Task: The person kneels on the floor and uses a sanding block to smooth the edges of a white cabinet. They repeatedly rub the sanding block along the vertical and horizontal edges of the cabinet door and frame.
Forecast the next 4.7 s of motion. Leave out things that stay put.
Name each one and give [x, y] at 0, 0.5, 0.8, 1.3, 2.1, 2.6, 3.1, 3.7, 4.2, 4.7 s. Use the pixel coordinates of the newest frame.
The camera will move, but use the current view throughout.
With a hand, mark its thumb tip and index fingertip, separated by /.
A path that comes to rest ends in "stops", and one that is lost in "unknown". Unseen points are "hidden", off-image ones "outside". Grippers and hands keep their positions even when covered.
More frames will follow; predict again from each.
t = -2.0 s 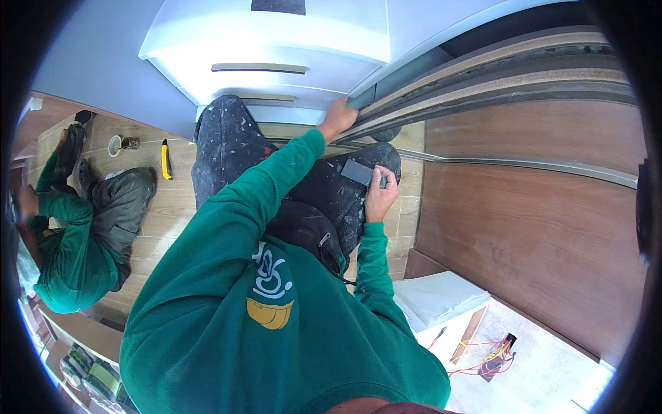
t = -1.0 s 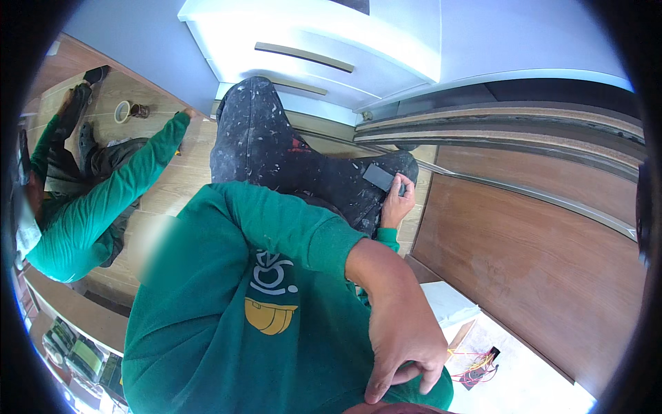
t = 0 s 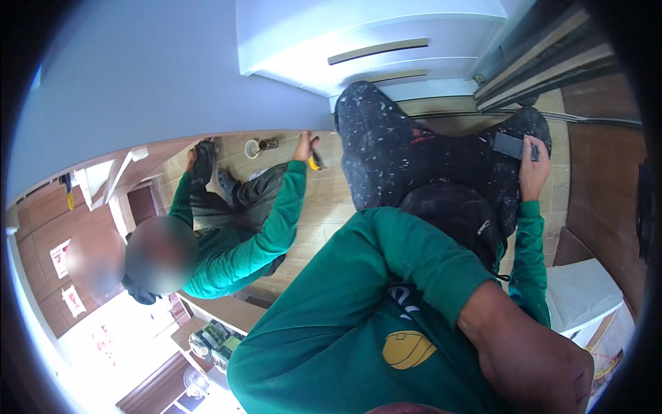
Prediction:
gray sanding block: [510, 146] [511, 144] [500, 131] [475, 87] [489, 53] [495, 58] [502, 53] [502, 48] [500, 53] [484, 69]
right hand: [527, 139]/[526, 138] [528, 139]/[528, 136] [510, 152]/[514, 140] [502, 153]/[505, 140] [514, 164]/[515, 160] stops

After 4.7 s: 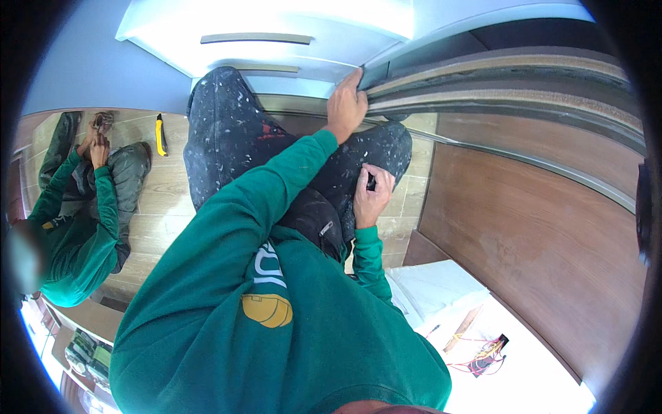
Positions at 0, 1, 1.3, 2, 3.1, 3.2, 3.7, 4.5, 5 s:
gray sanding block: [361, 79] [360, 76] [364, 76] [377, 73] [387, 67] [375, 71] [363, 78] [346, 79] [338, 76]
left hand: [359, 91]/[358, 69] [361, 89]/[358, 67] [363, 87]/[361, 65] [374, 86]/[369, 63] [385, 90]/[383, 62] [375, 89]/[372, 63] [363, 95]/[360, 73] [349, 87]/[342, 75] [338, 80]/[335, 74]
right hand: [365, 171]/[366, 167] [364, 170]/[365, 167] [365, 172]/[366, 169] [365, 171]/[366, 168] [364, 173]/[365, 170] [363, 171]/[365, 168] [364, 173]/[365, 170] [358, 199]/[360, 196] [357, 202]/[359, 198]

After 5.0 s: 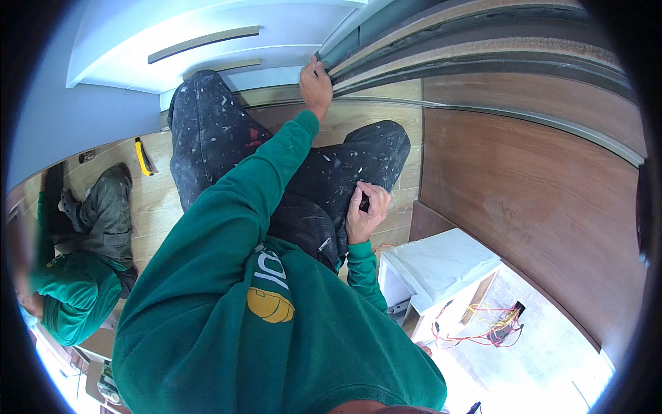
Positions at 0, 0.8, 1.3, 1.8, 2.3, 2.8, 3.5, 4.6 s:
gray sanding block: [319, 59] [316, 71] [315, 70] [319, 69] [320, 62] [318, 65] [334, 48] hidden
left hand: [318, 63]/[315, 57] [316, 68]/[314, 67] [312, 68]/[310, 65] [323, 76]/[317, 70] [324, 72]/[318, 67] [321, 74]/[314, 68] [334, 59]/[330, 60] [328, 68]/[321, 65]

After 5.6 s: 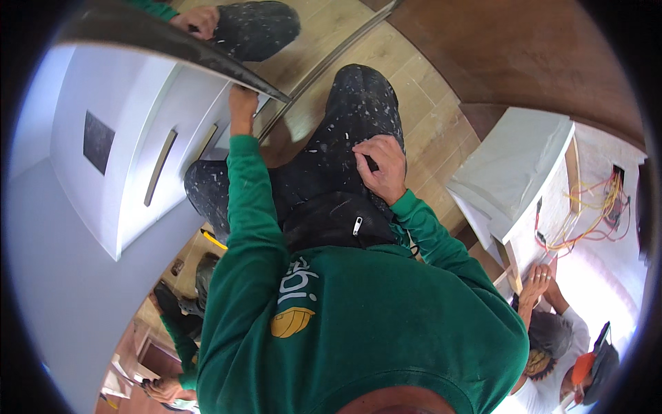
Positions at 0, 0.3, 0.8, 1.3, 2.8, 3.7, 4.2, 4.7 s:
left hand: [252, 84]/[250, 82] [252, 81]/[252, 78] [269, 83]/[264, 85] [272, 86]/[267, 85] [270, 90]/[267, 89] [260, 85]/[258, 83] [259, 83]/[257, 82] [242, 96]/[237, 90]

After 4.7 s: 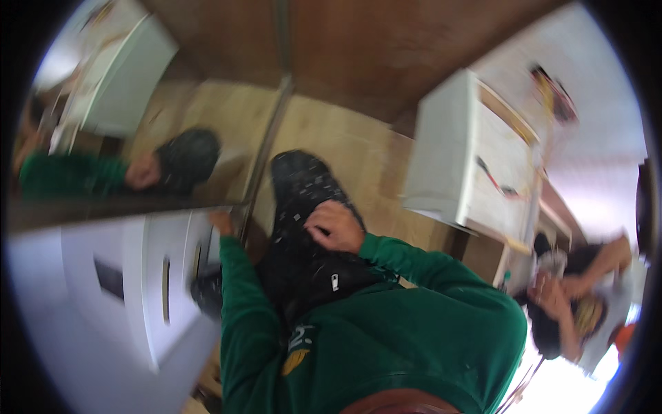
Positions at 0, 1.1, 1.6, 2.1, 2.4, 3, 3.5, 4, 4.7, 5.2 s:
gray sanding block: hidden hidden hidden hidden hidden hidden [241, 216] [318, 183] [317, 191] [315, 188]
left hand: [221, 210]/[214, 207] [228, 198]/[227, 197] [239, 198]/[236, 199] [230, 196]/[230, 196] [241, 197]/[239, 197] [225, 198]/[219, 194] [244, 226]/[249, 223] [254, 203]/[253, 196] [241, 195]/[234, 191] [233, 196]/[224, 194]
right hand: [312, 229]/[310, 226] [323, 222]/[319, 220] [325, 222]/[321, 220] [326, 222]/[321, 219] [328, 223]/[323, 220] [321, 217]/[317, 215] [308, 208]/[304, 197] [321, 169]/[325, 173] [322, 178]/[326, 182] [323, 179]/[326, 180]

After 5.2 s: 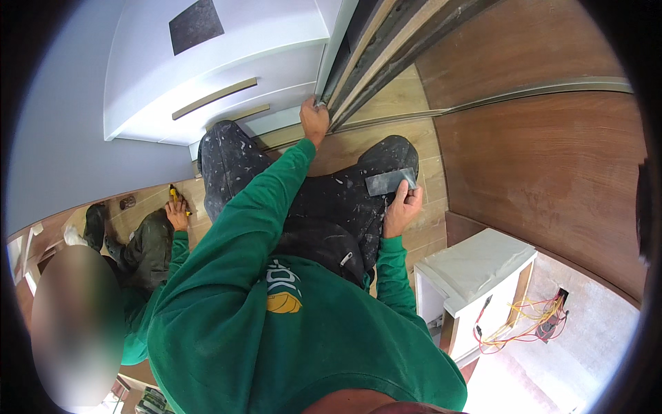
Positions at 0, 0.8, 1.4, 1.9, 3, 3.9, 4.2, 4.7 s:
gray sanding block: [390, 182] [392, 184] [393, 183] [395, 183] [389, 180] [393, 182] [394, 180] [349, 150]
left hand: [321, 108]/[315, 98] [324, 95]/[321, 80] [339, 77]/[335, 49] [339, 90]/[330, 62] [316, 104]/[316, 98] [346, 63]/[333, 69] [369, 75]/[346, 53] [339, 179]/[343, 140]
right hand: [404, 184]/[402, 187] [406, 181]/[403, 186] [407, 181]/[404, 186] [409, 181]/[405, 187] [406, 179]/[402, 187] [407, 183]/[404, 190] [408, 175]/[404, 186] [347, 152]/[346, 161]

